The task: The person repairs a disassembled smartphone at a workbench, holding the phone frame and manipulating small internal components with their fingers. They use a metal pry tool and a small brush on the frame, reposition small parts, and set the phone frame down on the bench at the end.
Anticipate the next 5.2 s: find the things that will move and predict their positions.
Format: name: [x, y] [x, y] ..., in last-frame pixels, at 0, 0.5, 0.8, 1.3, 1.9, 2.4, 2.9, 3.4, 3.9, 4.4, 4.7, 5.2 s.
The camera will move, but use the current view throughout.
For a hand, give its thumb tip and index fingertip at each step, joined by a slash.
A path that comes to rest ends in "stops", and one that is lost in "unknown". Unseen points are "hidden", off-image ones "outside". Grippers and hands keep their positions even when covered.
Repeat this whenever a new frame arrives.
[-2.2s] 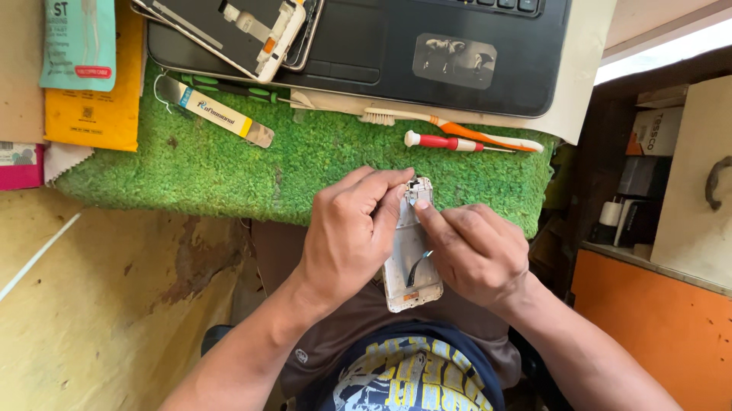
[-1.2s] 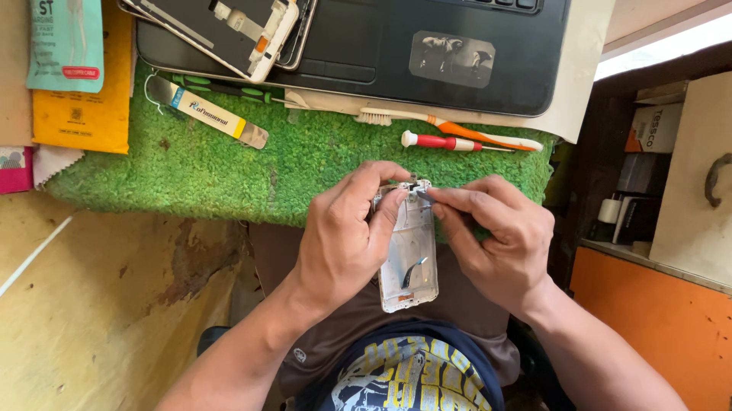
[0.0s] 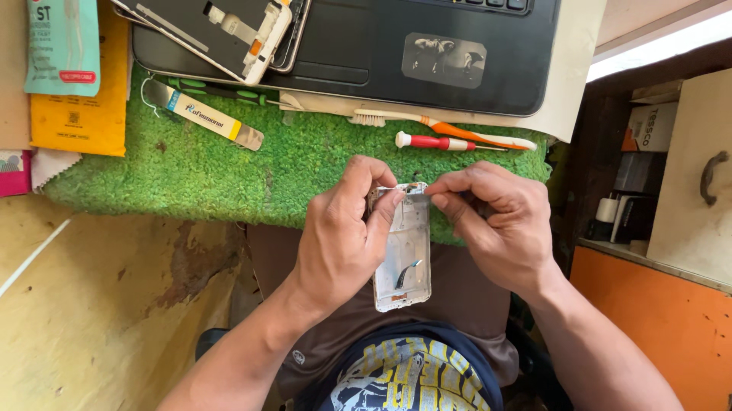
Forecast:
white smartphone frame: [401, 248] [401, 250] [406, 244] [412, 239] [411, 243] [414, 242] [411, 240] [413, 238] [409, 235] [405, 237] [403, 235] [395, 231]
small thin metal blade: [421, 198] [426, 201] [431, 196] [423, 192] [417, 194] [423, 201] [446, 191] [447, 186] [423, 196] [413, 191] [409, 191] hidden
left hand: [397, 191]/[387, 183] [404, 197]/[401, 187] [400, 200]/[398, 186] [399, 210]/[395, 178] [400, 211]/[395, 175] [410, 219]/[403, 191] [406, 201]/[395, 200] [403, 211]/[405, 191] [394, 209]/[416, 172] [392, 206]/[404, 157] [392, 206]/[397, 157] [386, 203]/[390, 153]
right hand: [440, 198]/[436, 193] [440, 203]/[438, 198] [446, 199]/[443, 193] [440, 191]/[437, 184] [433, 194]/[429, 187] [437, 202]/[436, 197] [462, 191]/[463, 186] [464, 191]/[465, 182] [432, 203]/[432, 178] [425, 206]/[421, 189] [421, 205]/[415, 184] [430, 182]/[423, 164]

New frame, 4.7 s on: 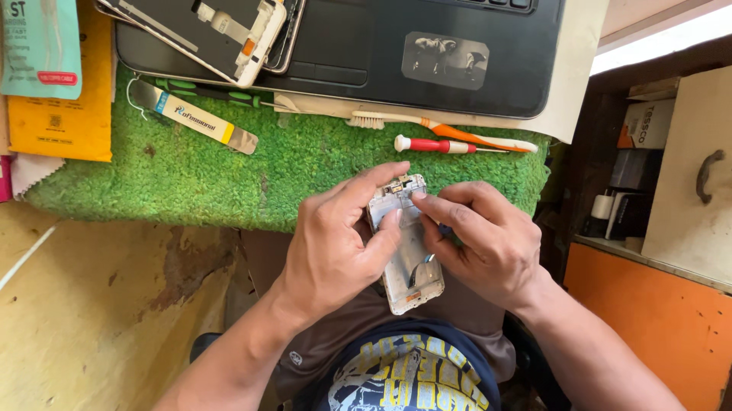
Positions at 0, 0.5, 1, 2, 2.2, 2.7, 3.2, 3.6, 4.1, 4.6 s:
white smartphone frame: [407, 247] [399, 243] [375, 272] [362, 276] [373, 271] [378, 262] [392, 248] [396, 234] [397, 226] [398, 219]
flat metal pry tool with Professional label: [196, 118] [196, 118] [196, 118] [437, 137] [437, 223] [435, 249] [450, 245] stops
small thin metal blade: [411, 195] hidden hidden [393, 157] stops
left hand: [396, 216]/[401, 166] [389, 213]/[394, 162] [362, 235]/[361, 199] [349, 238]/[359, 193] [359, 233]/[369, 183] [369, 226]/[378, 179] [381, 214]/[390, 171] [385, 203]/[394, 158] [390, 198]/[389, 149] [392, 193]/[391, 149]
right hand: [425, 213]/[420, 194] [435, 191]/[428, 173] [347, 181]/[317, 155] [382, 181]/[358, 153] [445, 255]/[419, 231] [407, 256]/[407, 235] [426, 241]/[413, 215] [421, 226]/[417, 203] [424, 215]/[422, 190] [421, 212]/[418, 184]

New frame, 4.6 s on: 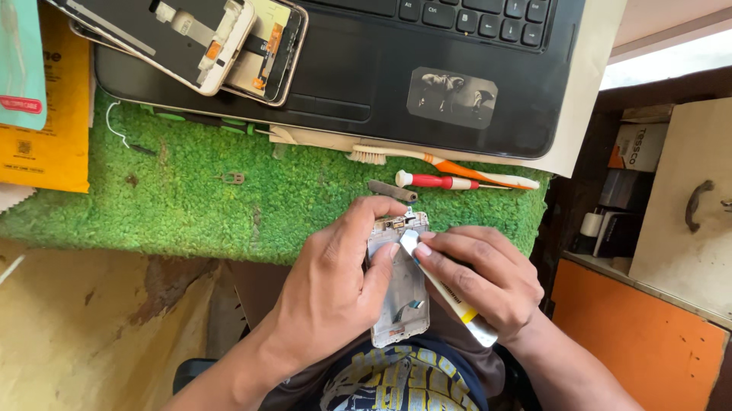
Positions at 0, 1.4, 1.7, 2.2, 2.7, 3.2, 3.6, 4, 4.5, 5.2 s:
flat metal pry tool with Professional label: [447, 290] [444, 295] [444, 295] [449, 299] [440, 305] [421, 312] [418, 315] [419, 316] [420, 318] [441, 327]
left hand: [393, 250]/[394, 205] [392, 250]/[393, 208] [392, 253]/[390, 211] [392, 252]/[390, 212] [391, 250]/[388, 215] [389, 253]/[383, 223] [390, 254]/[385, 228] [391, 257]/[384, 230] [390, 257]/[384, 228] [397, 257]/[383, 223]
right hand: [423, 267]/[422, 243] [426, 266]/[418, 243] [426, 267]/[420, 245] [427, 264]/[422, 248] [419, 268]/[408, 255] [411, 288]/[407, 244] [410, 288]/[407, 248] [414, 281]/[413, 245] [414, 284]/[414, 248] [422, 283]/[417, 260]

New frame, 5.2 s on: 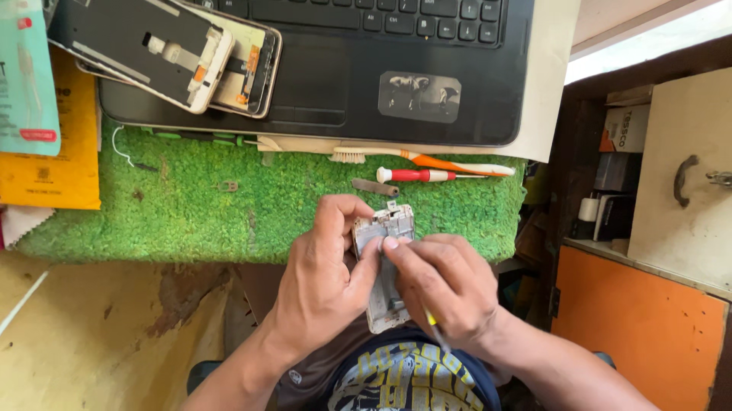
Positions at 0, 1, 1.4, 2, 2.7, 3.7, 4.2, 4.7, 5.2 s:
flat metal pry tool with Professional label: [421, 299] [483, 239] [478, 247] [467, 245] [467, 243] [467, 249] [466, 249] [460, 255] [461, 257]
left hand: [380, 241]/[364, 210] [387, 244]/[403, 210] [389, 242]/[409, 207] [383, 240]/[405, 205] [382, 238]/[401, 205] stops
right hand: [405, 264]/[394, 240] [454, 238]/[452, 216] [454, 246]/[449, 228] [444, 242]/[438, 226] [446, 238]/[438, 224] [440, 243]/[441, 226] [439, 241]/[440, 227] [432, 244]/[433, 231] [434, 241]/[432, 229]

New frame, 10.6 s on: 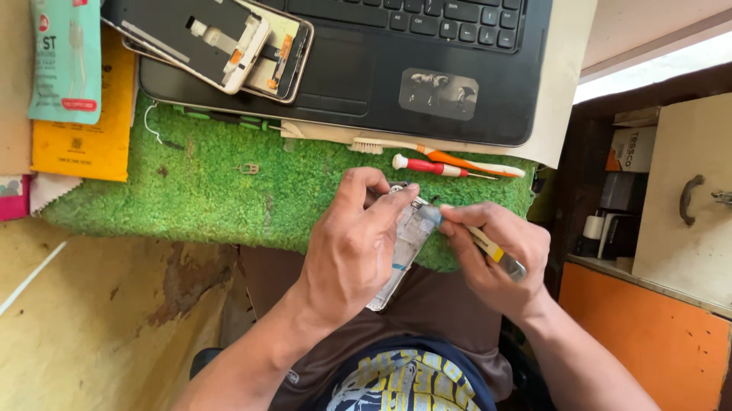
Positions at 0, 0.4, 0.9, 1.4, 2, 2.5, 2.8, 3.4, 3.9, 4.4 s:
flat metal pry tool with Professional label: [472, 236] [470, 239] [473, 235] [474, 232] [501, 231] [444, 266] [427, 259] [423, 256] [437, 262] [437, 260]
left hand: [385, 218]/[410, 187] [386, 218]/[412, 186] [386, 220]/[410, 188] [384, 219]/[410, 188] [392, 216]/[403, 187] [396, 217]/[390, 202] [392, 220]/[384, 204] stops
right hand: [447, 224]/[450, 213] [445, 224]/[448, 213] [449, 226]/[445, 212] [450, 229]/[442, 213] [470, 225]/[479, 202] [422, 247]/[416, 237] [424, 267]/[409, 234] [420, 263]/[404, 228] [419, 252]/[406, 228] [423, 244]/[410, 227]

